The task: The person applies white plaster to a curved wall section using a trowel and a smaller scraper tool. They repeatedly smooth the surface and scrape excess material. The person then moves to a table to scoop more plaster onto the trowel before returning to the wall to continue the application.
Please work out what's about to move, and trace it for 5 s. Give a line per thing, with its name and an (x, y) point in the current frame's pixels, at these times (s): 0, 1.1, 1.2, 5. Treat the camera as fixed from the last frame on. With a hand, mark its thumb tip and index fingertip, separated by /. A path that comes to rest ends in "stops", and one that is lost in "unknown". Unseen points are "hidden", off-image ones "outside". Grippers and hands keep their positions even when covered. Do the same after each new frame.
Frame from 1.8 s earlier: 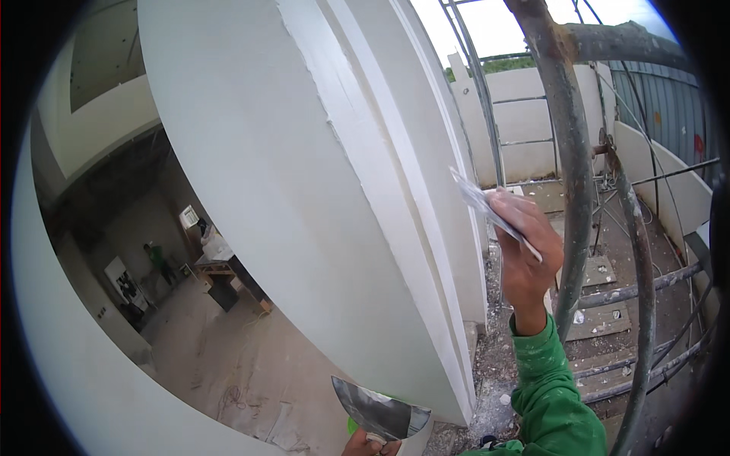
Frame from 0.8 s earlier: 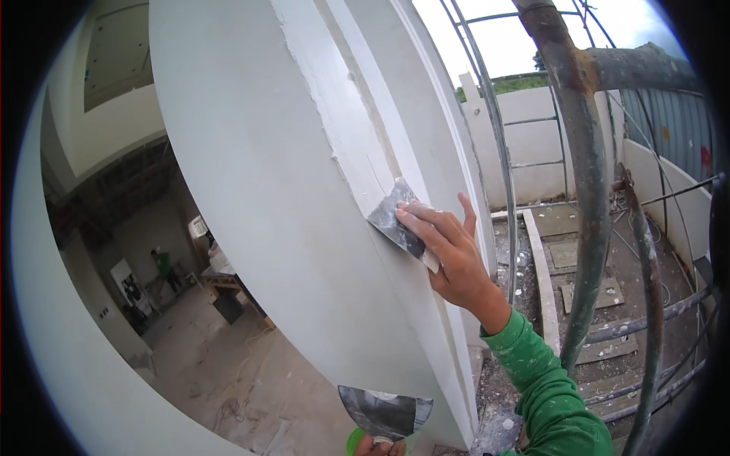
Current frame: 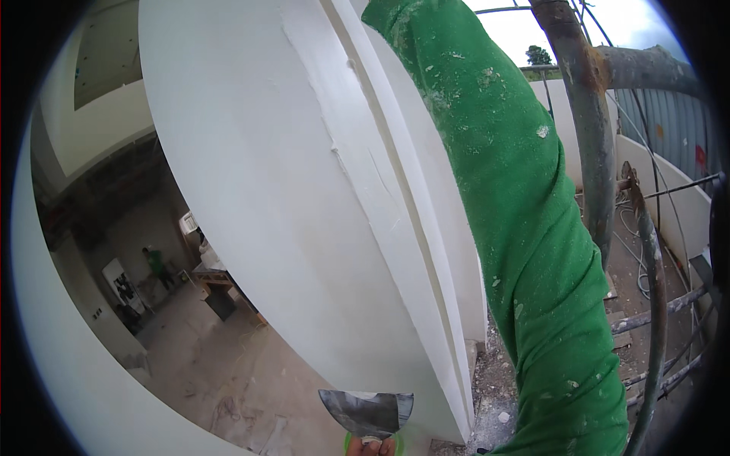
wide putty knife with handle: (367, 414) (414, 443) (419, 443) (244, 419)
left hand: (375, 442)/(373, 430) outside/(415, 446) outside/(421, 448) (283, 442)/(296, 441)
right hand: outside (499, 405)/(497, 383) (498, 412)/(498, 389) outside

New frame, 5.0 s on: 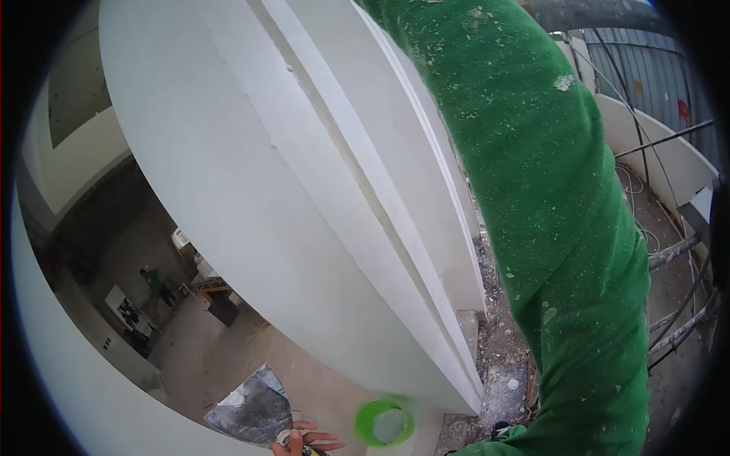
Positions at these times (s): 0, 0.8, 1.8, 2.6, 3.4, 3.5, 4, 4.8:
wide putty knife with handle: (257, 412) (266, 415) (261, 417) (346, 427) (249, 383) (249, 389) (221, 377) (279, 388)
flat rectangular metal scraper: hidden (203, 22) (207, 56) (428, 380) (258, 308) (257, 325) (211, 0) (227, 142)
left hand: (295, 428)/(307, 426) (302, 434)/(312, 434) (296, 442)/(311, 439) outside/(358, 448) (272, 428)/(274, 428) (273, 432)/(275, 435) (243, 417)/(247, 414) (295, 422)/(295, 417)
right hand: outside (247, 29)/(202, 13) (230, 53)/(181, 35) (428, 399)/(415, 375) (279, 348)/(243, 329) (277, 366)/(244, 356) (236, 3)/(200, 5) unknown

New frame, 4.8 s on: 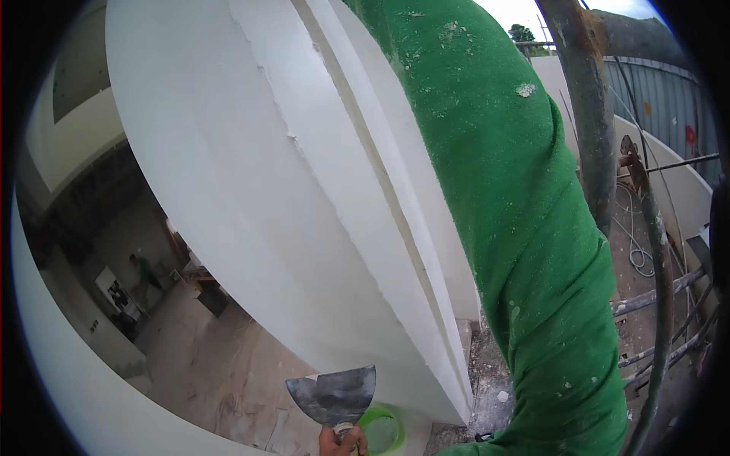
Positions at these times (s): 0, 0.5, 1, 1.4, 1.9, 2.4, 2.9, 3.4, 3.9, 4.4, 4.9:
wide putty knife with handle: (334, 397) (340, 396) (339, 393) (333, 399) (337, 394) (403, 430) (352, 434) (330, 428) (333, 424) (350, 429) (403, 439)
flat rectangular metal scraper: (396, 194) (371, 238) (367, 243) (364, 246) (360, 251) (444, 437) (374, 66) (312, 59) (262, 58) (411, 320) (476, 412)
left hand: (353, 427)/(348, 422) (356, 434)/(351, 424) (357, 426)/(356, 428) (355, 428)/(352, 427) (356, 434)/(347, 419) outside/(405, 438) (351, 455)/(359, 429) (340, 447)/(339, 429) (338, 449)/(339, 421) outside/(354, 428) outside/(408, 442)
right hand: outside (402, 256)/(358, 231) outside outside (384, 272)/(350, 245) outside/(430, 430) (402, 87)/(385, 46) unknown

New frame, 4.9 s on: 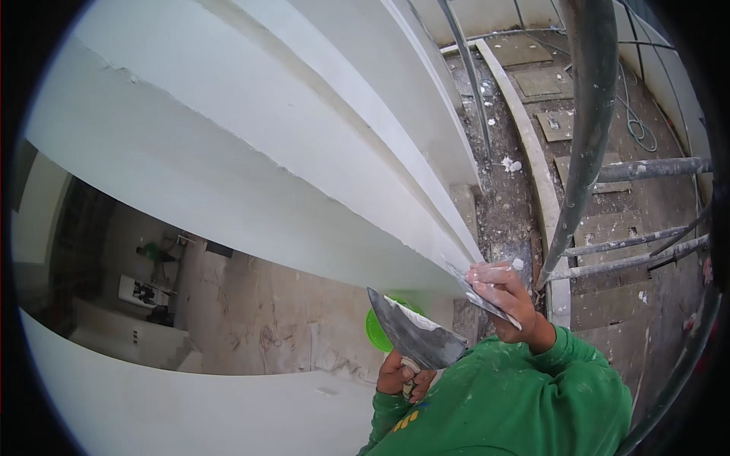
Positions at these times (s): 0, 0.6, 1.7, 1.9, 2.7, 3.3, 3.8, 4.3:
wide putty knife with handle: (415, 336) (365, 337) (362, 323) (369, 325) (416, 339) (384, 341) (382, 329) (376, 331)
flat rectangular metal scraper: (486, 299) hidden (242, 81) (354, 156) (486, 281) (431, 62) hidden hidden
left hand: (407, 370)/(422, 339) (370, 368)/(361, 330) (363, 359)/(370, 326) (369, 361)/(374, 327) (411, 372)/(421, 336) (387, 375)/(387, 337) (390, 366)/(379, 333) (381, 364)/(385, 332)

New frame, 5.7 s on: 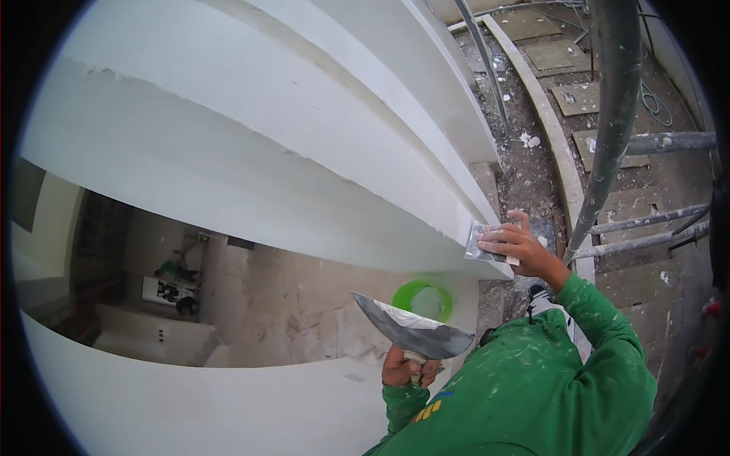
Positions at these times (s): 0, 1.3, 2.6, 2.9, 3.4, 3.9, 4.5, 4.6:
wide putty knife with handle: (413, 331) (457, 347) (406, 341) (407, 337) (405, 335) (400, 329) stops
flat rectangular metal scraper: (490, 243) (483, 346) (449, 210) (371, 147) (150, 42) hidden hidden hidden
left hand: (413, 364)/(424, 330) (436, 371)/(463, 356) (413, 373)/(415, 346) (419, 371)/(419, 347) (416, 368)/(418, 341) (421, 349)/(428, 345) stops
right hand: (499, 260)/(483, 247) (499, 351)/(474, 341) (449, 220)/(460, 211) (375, 162)/(398, 142) (147, 43)/(189, 4) unknown

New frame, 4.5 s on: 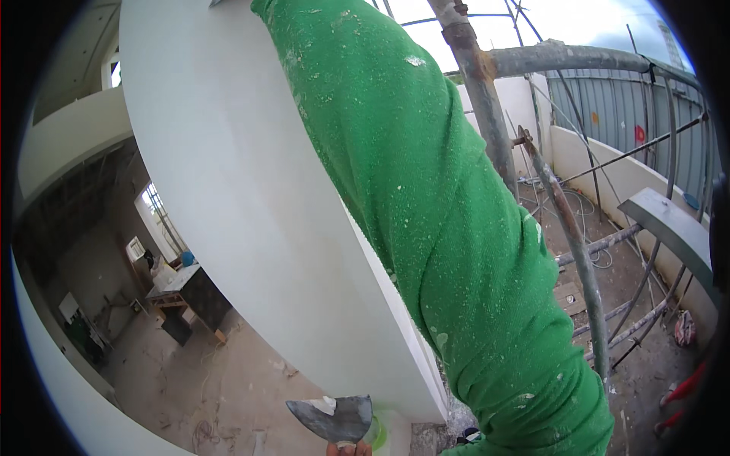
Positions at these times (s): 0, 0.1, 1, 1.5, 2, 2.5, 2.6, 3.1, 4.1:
wide putty knife with handle: (334, 420) (335, 421) (352, 428) (313, 422) (315, 394) (310, 390) (311, 392) (313, 396) (308, 405)
flat rectangular metal scraper: (217, 2) (226, 22) (428, 370) (466, 286) (389, 66) hidden hidden hidden hidden
left hand: (350, 441)/(357, 441) (349, 443)/(356, 443) outside/(350, 428) (321, 445)/(317, 429) (332, 423)/(328, 407) (331, 417)/(338, 416) (330, 417)/(337, 417) (329, 418)/(341, 421) (328, 427)/(342, 428)
right hand: outside outside (442, 370)/(426, 363) (471, 291)/(470, 297) (378, 61)/(376, 70) outside outside outside outside

